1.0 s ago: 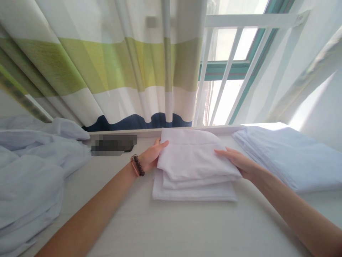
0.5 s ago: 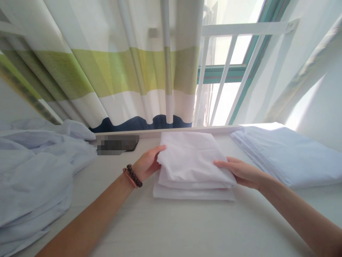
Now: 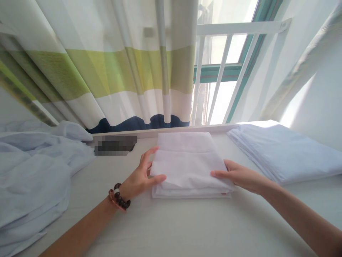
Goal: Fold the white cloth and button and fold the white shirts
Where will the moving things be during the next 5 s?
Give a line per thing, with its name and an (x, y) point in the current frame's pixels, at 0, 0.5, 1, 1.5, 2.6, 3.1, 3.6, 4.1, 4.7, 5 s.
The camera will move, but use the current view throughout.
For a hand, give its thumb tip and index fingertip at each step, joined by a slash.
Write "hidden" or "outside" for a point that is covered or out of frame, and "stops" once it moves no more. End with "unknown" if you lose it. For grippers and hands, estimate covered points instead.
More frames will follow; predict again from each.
folded white cloth: (190, 164) (189, 158) (187, 157) (185, 158) (186, 158) (187, 165) (187, 170) (191, 188) (189, 188) (180, 189)
left hand: (165, 177)/(158, 151) (165, 179)/(167, 172) (164, 175)/(166, 170) (160, 174)/(166, 168) (174, 164)/(170, 172) (186, 152)/(180, 140) unknown
right hand: (211, 172)/(205, 170) (214, 167)/(210, 150) (217, 177)/(217, 181) (217, 185)/(222, 187) (214, 180)/(223, 188) (189, 154)/(192, 142) (192, 161)/(193, 148) (189, 150)/(189, 139) (188, 153)/(191, 142) (193, 155)/(197, 150)

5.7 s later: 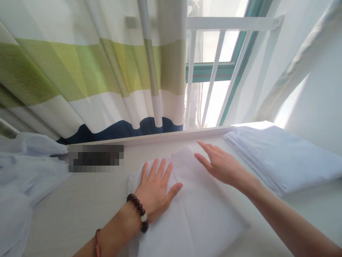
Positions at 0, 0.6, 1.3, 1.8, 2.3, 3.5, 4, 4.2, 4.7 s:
folded white cloth: (187, 207) (175, 206) (169, 207) (171, 207) (173, 201) (173, 203) (171, 198) (172, 193) (170, 217)
left hand: (178, 184)/(172, 165) (145, 159)/(142, 158) (143, 155)/(142, 155) (153, 163)/(157, 155) (163, 170)/(156, 153) (163, 196)/(161, 177) (160, 163)/(155, 151) (156, 157)/(155, 150) (138, 185)/(137, 181)
right hand: (197, 157)/(198, 147) (197, 152)/(193, 154) (194, 156)/(193, 160) (194, 155)/(192, 151) (179, 174)/(183, 156) (182, 176)/(184, 172) (176, 161)/(179, 149) (179, 156)/(183, 145) (181, 175)/(190, 178)

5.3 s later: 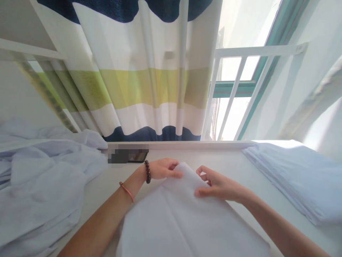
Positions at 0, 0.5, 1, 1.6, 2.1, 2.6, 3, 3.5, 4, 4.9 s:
folded white cloth: (187, 218) (185, 217) (193, 212) (222, 193) (332, 150) (324, 166) (326, 164) (323, 163) stops
left hand: (184, 177)/(184, 175) (185, 172)/(182, 173) (177, 173)/(177, 173) (194, 173)/(190, 158) (287, 141)/(244, 127) (298, 159)/(264, 136) (287, 154)/(272, 131) (298, 170)/(269, 144) (298, 170)/(279, 146) (291, 163)/(289, 150)
right hand: (197, 195)/(198, 180) (206, 209)/(201, 202) (221, 193)/(218, 196) (252, 186)/(242, 181) outside outside outside (301, 149)/(297, 141) (330, 164)/(332, 153) (330, 171)/(331, 160)

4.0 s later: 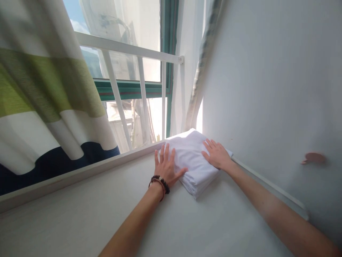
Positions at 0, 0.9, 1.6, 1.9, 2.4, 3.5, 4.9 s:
left hand: (187, 168)/(176, 150) (182, 165)/(182, 152) (149, 199)/(149, 182) outside/(78, 243) outside unknown
right hand: (204, 152)/(205, 143) (204, 158)/(205, 149) (177, 177)/(184, 160) (122, 216)/(133, 190) outside/(34, 244) outside/(33, 247) outside/(43, 243)

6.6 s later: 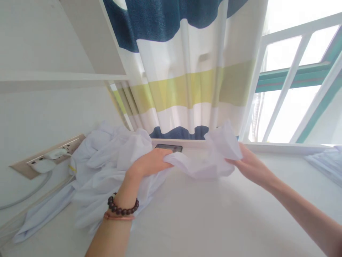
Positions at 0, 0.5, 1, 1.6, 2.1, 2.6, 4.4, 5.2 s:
white shirt: (174, 168) (169, 173) (186, 177) (179, 184) (194, 181) (203, 182) (262, 188) (257, 204)
left hand: (174, 163)/(171, 165) (181, 187)/(179, 169) (169, 179)/(166, 166) (150, 158)/(142, 157) (165, 166)/(165, 162) (194, 175)/(194, 166) unknown
right hand: (226, 157)/(223, 143) (222, 157)/(215, 159) (277, 132)/(265, 130) (235, 171)/(235, 172) (259, 147)/(258, 141) (227, 173)/(221, 174) (244, 164)/(247, 158) (253, 159)/(242, 149)

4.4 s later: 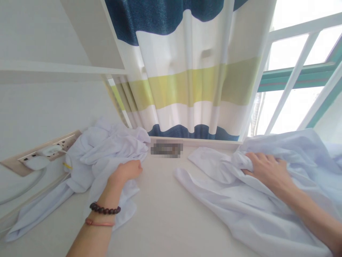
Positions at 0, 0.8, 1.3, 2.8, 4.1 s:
white shirt: (262, 189) (257, 206) (243, 200) (230, 192) (225, 194)
right hand: (244, 164)/(247, 158) (256, 160)/(243, 149) (229, 170)/(230, 153) (227, 168)/(229, 156) (277, 134)/(272, 141)

